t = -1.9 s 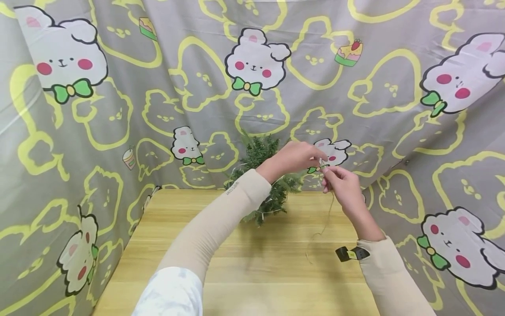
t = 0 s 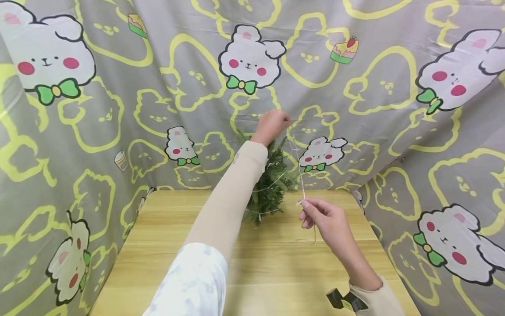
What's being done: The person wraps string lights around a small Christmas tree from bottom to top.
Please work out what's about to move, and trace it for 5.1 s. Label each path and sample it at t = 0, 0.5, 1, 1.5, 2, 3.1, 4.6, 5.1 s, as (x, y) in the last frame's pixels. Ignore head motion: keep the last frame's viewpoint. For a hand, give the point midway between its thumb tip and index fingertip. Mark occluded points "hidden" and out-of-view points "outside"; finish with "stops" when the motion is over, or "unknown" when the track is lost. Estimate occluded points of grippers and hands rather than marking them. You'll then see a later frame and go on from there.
thin wire string lights: (292, 171) (281, 174) (275, 175) (273, 176) (270, 176) (267, 176) (260, 178) (259, 181)
left hand: (290, 123) (267, 116) (255, 120) (260, 127) (258, 133) (260, 138) (226, 149) (232, 164)
right hand: (301, 203) (293, 213) (287, 211) (287, 202) (287, 197) (279, 200) (295, 197) (319, 174)

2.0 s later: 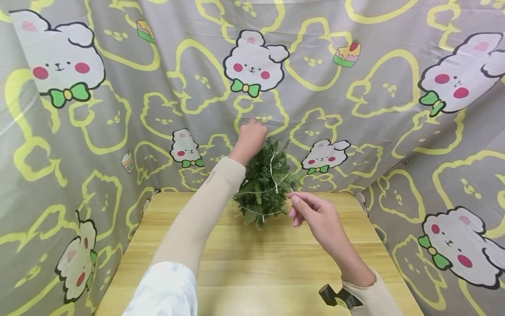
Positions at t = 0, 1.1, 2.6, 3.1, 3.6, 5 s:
thin wire string lights: (274, 177) (271, 177) (264, 180) stops
left hand: (261, 135) (264, 140) (230, 151) (236, 165) stops
right hand: (290, 198) (283, 201) (298, 198) (321, 175) (321, 147) (285, 140)

